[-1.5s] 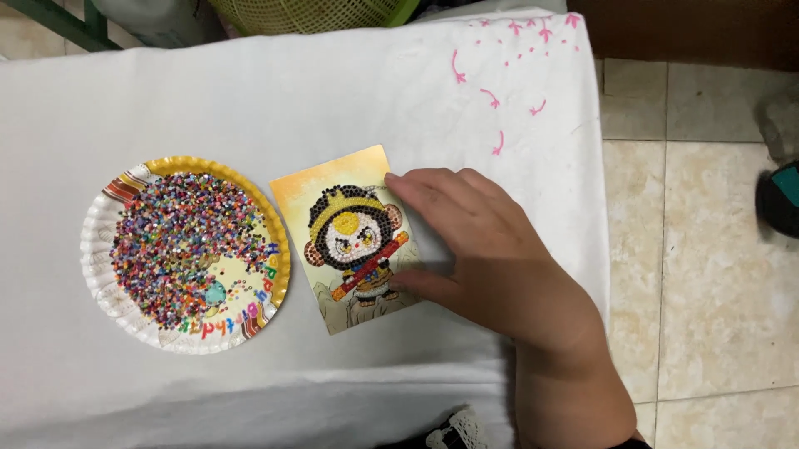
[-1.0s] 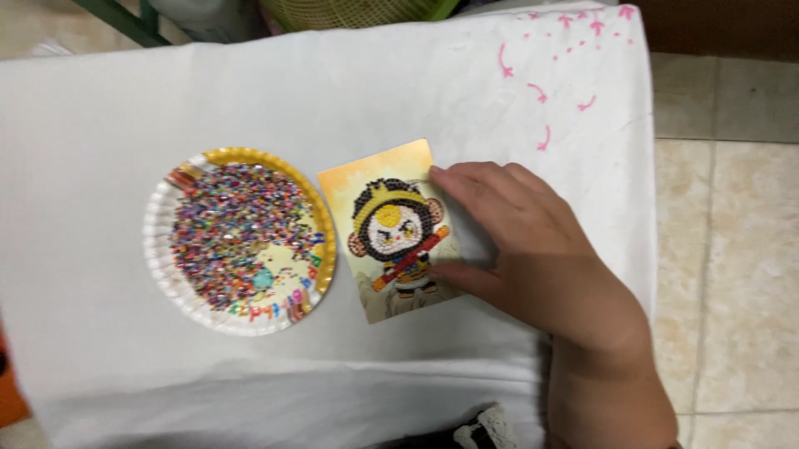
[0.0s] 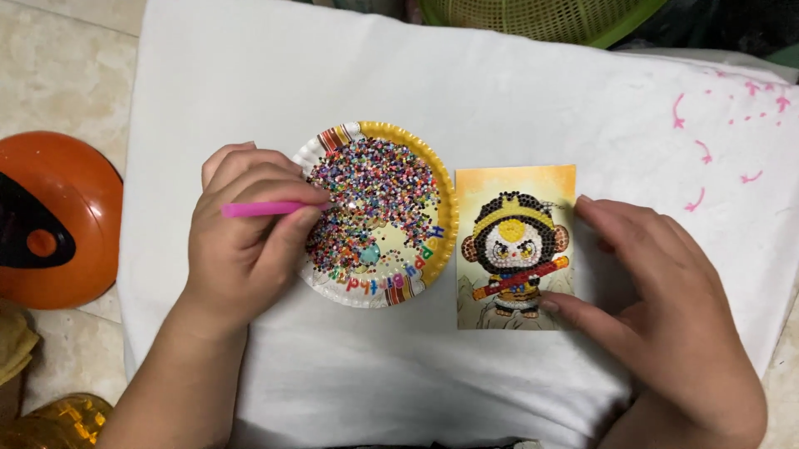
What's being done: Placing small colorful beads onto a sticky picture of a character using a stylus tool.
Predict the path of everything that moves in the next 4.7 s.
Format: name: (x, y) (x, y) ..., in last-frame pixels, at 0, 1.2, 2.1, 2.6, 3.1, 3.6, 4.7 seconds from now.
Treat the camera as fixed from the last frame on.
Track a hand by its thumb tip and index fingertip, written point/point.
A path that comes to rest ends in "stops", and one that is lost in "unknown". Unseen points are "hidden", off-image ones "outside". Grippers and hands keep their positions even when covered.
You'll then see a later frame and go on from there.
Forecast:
pink stylus pen: (275, 208) (440, 320) (514, 258) (518, 262) (351, 211) (262, 188) (323, 198)
left hand: (315, 204)/(322, 198) (465, 302)/(496, 280) (528, 255)/(552, 246) (537, 257)/(558, 249) (410, 208)/(413, 191) (304, 185)/(316, 178) (354, 199)/(356, 191)
right hand: (547, 305)/(578, 205) (545, 305)/(582, 211) (546, 306)/(580, 209) (546, 304)/(578, 211) (543, 302)/(556, 229) (533, 307)/(541, 244) (537, 301)/(554, 222)

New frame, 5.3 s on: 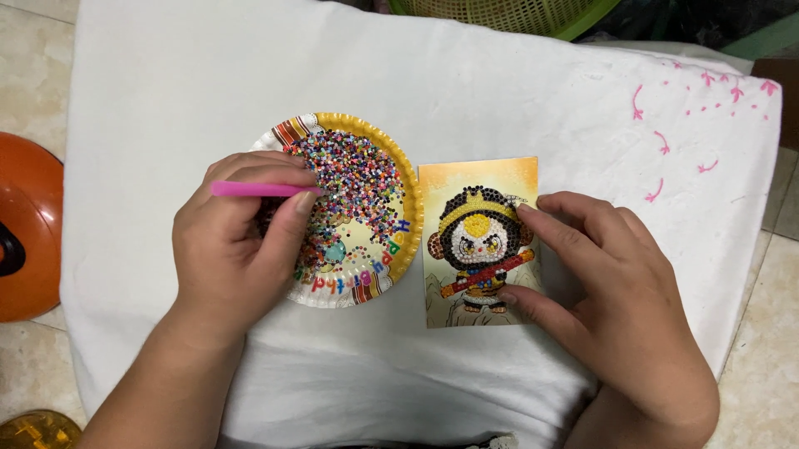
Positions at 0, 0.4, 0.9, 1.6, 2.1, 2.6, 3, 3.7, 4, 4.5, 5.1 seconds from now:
pink stylus pen: (267, 190) (283, 197) (289, 201) (286, 200) (395, 257) (497, 237) (498, 236) (503, 235) (509, 238) (456, 215) (210, 157)
left hand: (305, 190)/(310, 186) (316, 193)/(318, 191) (323, 194)/(324, 192) (324, 196)/(325, 193) (430, 254)/(444, 238) (509, 240)/(522, 230) (510, 239)/(521, 232) (508, 231)/(519, 228) (512, 228)/(521, 231) (492, 224)/(498, 212) (263, 176)/(262, 161)

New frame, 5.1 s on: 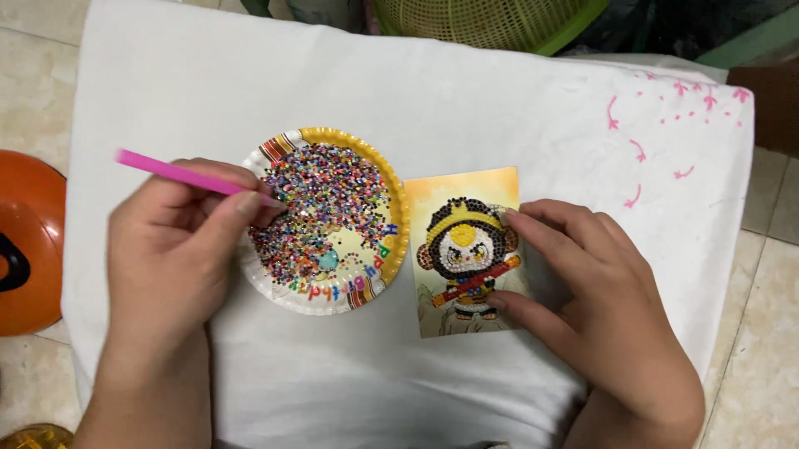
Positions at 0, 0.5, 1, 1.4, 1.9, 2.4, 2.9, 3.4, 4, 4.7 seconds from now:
pink stylus pen: (200, 180) (235, 195) (260, 209) (253, 209) (426, 259) (471, 245) (475, 249) (369, 229) (242, 196) (272, 216)
left hand: (252, 195)/(251, 181) (278, 207)/(277, 198) (299, 219)/(296, 216) (298, 220)/(294, 216) (455, 264)/(456, 251) (486, 247)/(489, 239) (490, 247)/(491, 241) (433, 236)/(438, 223) (292, 213)/(300, 203) (318, 210)/(316, 209)

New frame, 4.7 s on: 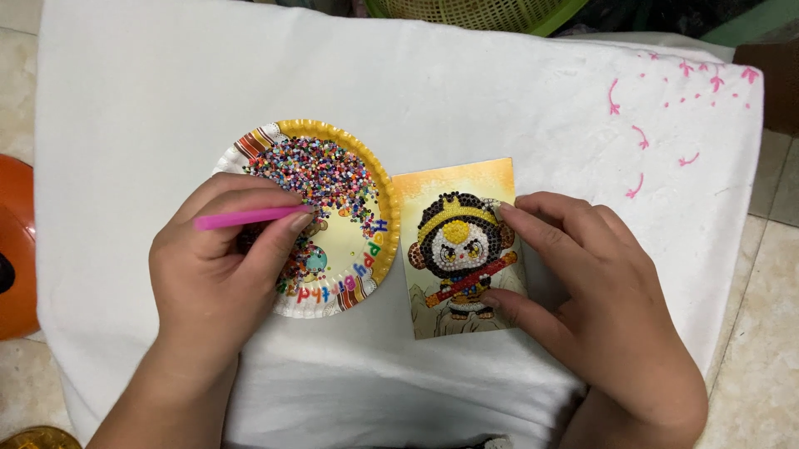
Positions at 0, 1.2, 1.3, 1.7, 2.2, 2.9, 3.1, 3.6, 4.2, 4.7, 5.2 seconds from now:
pink stylus pen: (253, 216) (258, 210) (258, 210) (285, 236) (454, 247) (411, 249) (255, 218) (218, 186) (241, 193) (255, 199) (225, 196)
left hand: (303, 207)/(301, 207) (307, 204)/(304, 204) (307, 204)/(302, 204) (344, 227)/(348, 224) (474, 246)/(479, 239) (454, 241)/(456, 229) (332, 219)/(334, 216) (266, 197)/(283, 185) (284, 205)/(296, 200) (297, 215)/(304, 211) (287, 196)/(283, 200)

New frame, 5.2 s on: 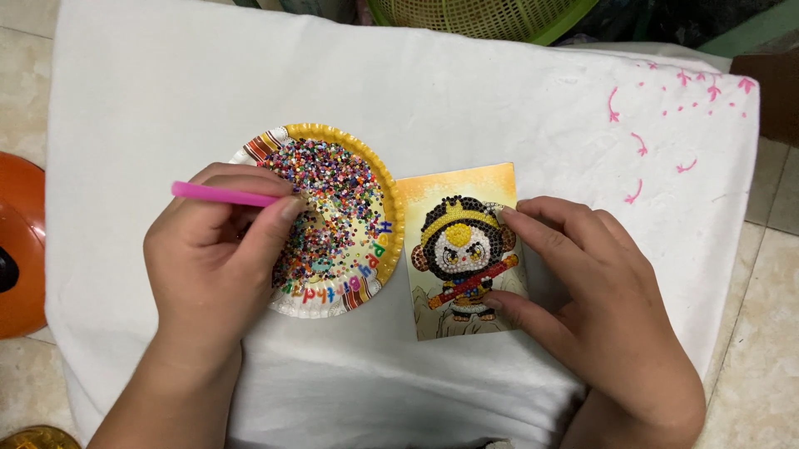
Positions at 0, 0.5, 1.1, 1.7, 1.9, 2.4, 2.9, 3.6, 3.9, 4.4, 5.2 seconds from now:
pink stylus pen: (235, 196) (261, 205) (277, 227) (452, 245) (454, 245) (444, 243) (279, 207) (248, 201) (244, 192) (269, 206) (261, 197)
left hand: (294, 197)/(290, 200) (309, 197)/(306, 193) (339, 221)/(344, 217) (480, 246)/(482, 241) (481, 247)/(483, 242) (479, 244)/(479, 244) (320, 218)/(332, 214) (303, 199)/(305, 194) (303, 193)/(302, 188) (325, 209)/(324, 205) (303, 186)/(304, 179)

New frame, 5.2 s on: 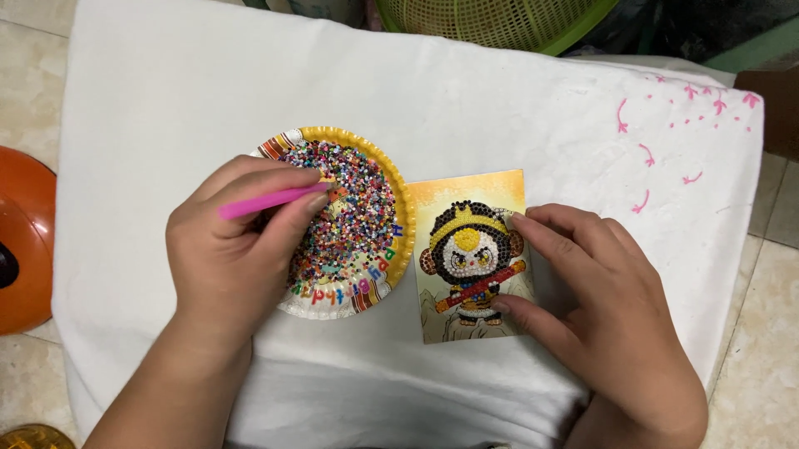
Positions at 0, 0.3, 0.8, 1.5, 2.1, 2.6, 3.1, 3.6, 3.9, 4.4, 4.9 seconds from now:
pink stylus pen: (277, 198) (284, 196) (284, 193) (274, 191) (464, 240) (470, 241) (473, 242) (436, 204) (443, 212) (416, 187) (453, 209)
left hand: (318, 188)/(319, 182) (323, 188)/(324, 182) (323, 185)/(320, 179) (321, 184)/(324, 178) (494, 247)/(493, 242) (496, 244)/(493, 236) (499, 245)/(498, 236) (474, 218)/(471, 208) (473, 224)/(472, 215) (461, 204)/(467, 199) (479, 225)/(480, 213)

